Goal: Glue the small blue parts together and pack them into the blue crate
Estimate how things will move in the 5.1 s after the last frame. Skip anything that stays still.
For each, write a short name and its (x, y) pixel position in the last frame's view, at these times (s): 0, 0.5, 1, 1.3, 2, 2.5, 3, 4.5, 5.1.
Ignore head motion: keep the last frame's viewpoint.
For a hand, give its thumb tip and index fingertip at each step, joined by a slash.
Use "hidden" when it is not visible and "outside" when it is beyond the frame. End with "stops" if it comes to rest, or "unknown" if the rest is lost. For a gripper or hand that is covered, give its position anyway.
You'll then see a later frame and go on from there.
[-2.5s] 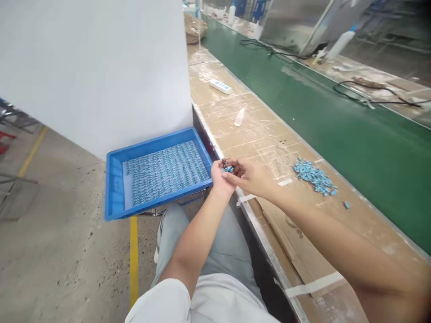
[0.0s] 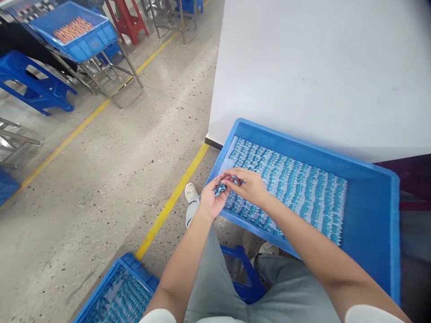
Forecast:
handful of small blue parts: (220, 188) (220, 189) (222, 190) (223, 189) (208, 189) (208, 193) (208, 190) (213, 189) (208, 195)
left hand: (221, 180)/(223, 174) (223, 182)/(224, 175) (220, 179)/(223, 179) (225, 180)/(226, 175) (208, 180)/(207, 178) (208, 183)/(207, 180) (206, 180)/(211, 175) (226, 183)/(222, 178) (209, 185)/(209, 183)
right hand: (227, 181)/(223, 173) (226, 187)/(223, 185) (236, 186)/(233, 182) (234, 186)/(231, 181) (230, 161)/(230, 159) (232, 162)/(231, 161) (230, 162)/(229, 162) (228, 185)/(224, 185) (230, 164)/(229, 164)

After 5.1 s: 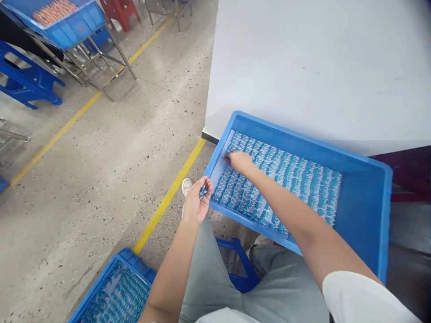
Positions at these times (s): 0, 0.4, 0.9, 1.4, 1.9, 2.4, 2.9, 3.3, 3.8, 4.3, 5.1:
left hand: (204, 180)/(205, 178) (206, 181)/(206, 178) (207, 184)/(206, 180) (207, 183)/(206, 179) (205, 184)/(205, 179) (205, 183)/(205, 179) (204, 183)/(204, 178) (201, 180)/(210, 174) (207, 178)/(212, 172) (218, 180)/(217, 175) (206, 183)/(207, 179)
right hand: (226, 158)/(226, 158) (226, 160)/(229, 161) (227, 158)/(228, 159) (230, 160)/(229, 158) (240, 153)/(239, 151) (236, 163)/(238, 162) (234, 158)/(235, 157) (223, 165)/(222, 163) (221, 189)/(218, 183) (224, 180)/(223, 176) (226, 163)/(226, 160)

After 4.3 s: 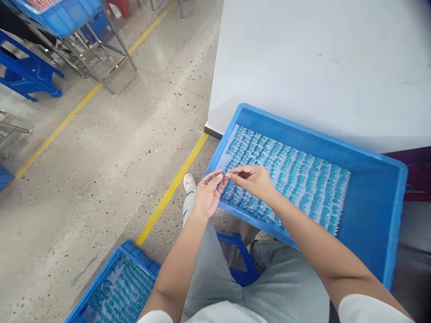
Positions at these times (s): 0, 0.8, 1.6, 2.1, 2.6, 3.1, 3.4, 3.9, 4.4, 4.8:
handful of small blue parts: (214, 183) (207, 186) (207, 185) (210, 183) (216, 186) (216, 189) (198, 183) (189, 187) (215, 188) hidden
left hand: (222, 176)/(221, 171) (209, 180)/(210, 175) (205, 177)/(210, 173) (208, 176)/(216, 170) (217, 181)/(221, 173) (217, 181)/(221, 173) (198, 178)/(197, 175) (190, 180)/(188, 179) (225, 182)/(227, 180) (225, 167)/(224, 161)
right hand: (228, 176)/(227, 173) (229, 159)/(229, 156) (230, 159)/(230, 157) (221, 182)/(217, 176) (221, 186)/(221, 187) (222, 192)/(219, 193) (228, 167)/(227, 165) (225, 162)/(226, 159) (239, 149)/(237, 147) (234, 153)/(233, 151)

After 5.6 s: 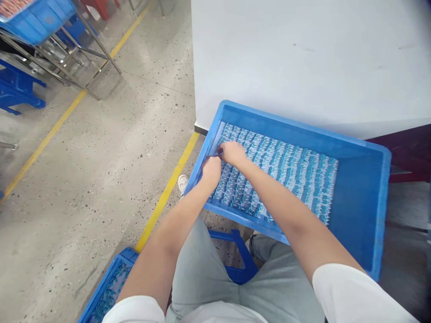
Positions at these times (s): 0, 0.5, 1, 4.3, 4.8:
right hand: (220, 154)/(219, 152) (258, 166)/(257, 166) (271, 190)/(268, 189) (219, 156)/(218, 154) (218, 155)/(217, 154)

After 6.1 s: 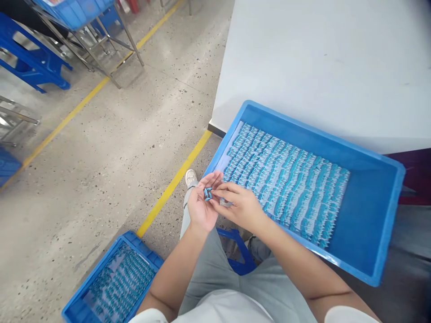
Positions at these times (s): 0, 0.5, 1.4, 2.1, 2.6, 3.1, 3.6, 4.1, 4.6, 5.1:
handful of small blue parts: (208, 193) (212, 198) (209, 197) (193, 196) (190, 200) (188, 198) (186, 198) (186, 200) stops
left hand: (204, 185)/(213, 176) (215, 185)/(216, 173) (222, 189)/(220, 186) (193, 187)/(192, 186) (191, 192)/(190, 191) (190, 191)/(188, 190) (189, 191)/(186, 190) (188, 191)/(185, 191) stops
right hand: (214, 202)/(209, 195) (217, 203)/(213, 197) (229, 196)/(226, 192) (223, 161)/(225, 158) (238, 149)/(239, 148) (234, 150)/(237, 150) (235, 149)/(238, 149) (235, 149)/(239, 149) (234, 154)/(236, 151) (232, 152)/(236, 151)

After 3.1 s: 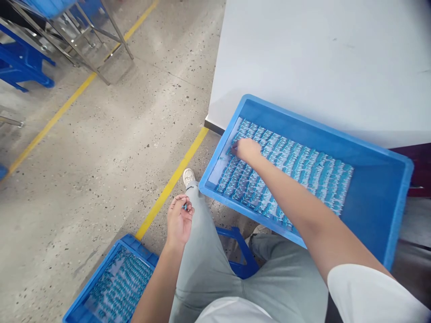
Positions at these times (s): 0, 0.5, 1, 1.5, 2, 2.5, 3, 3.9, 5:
right hand: (233, 149)/(237, 148) (234, 147)/(237, 148) (234, 147)/(238, 148) (233, 153)/(235, 150) (231, 151)/(236, 150) (231, 155)/(234, 153) (230, 155)/(234, 153) (223, 160)/(224, 157) (238, 147)/(237, 146)

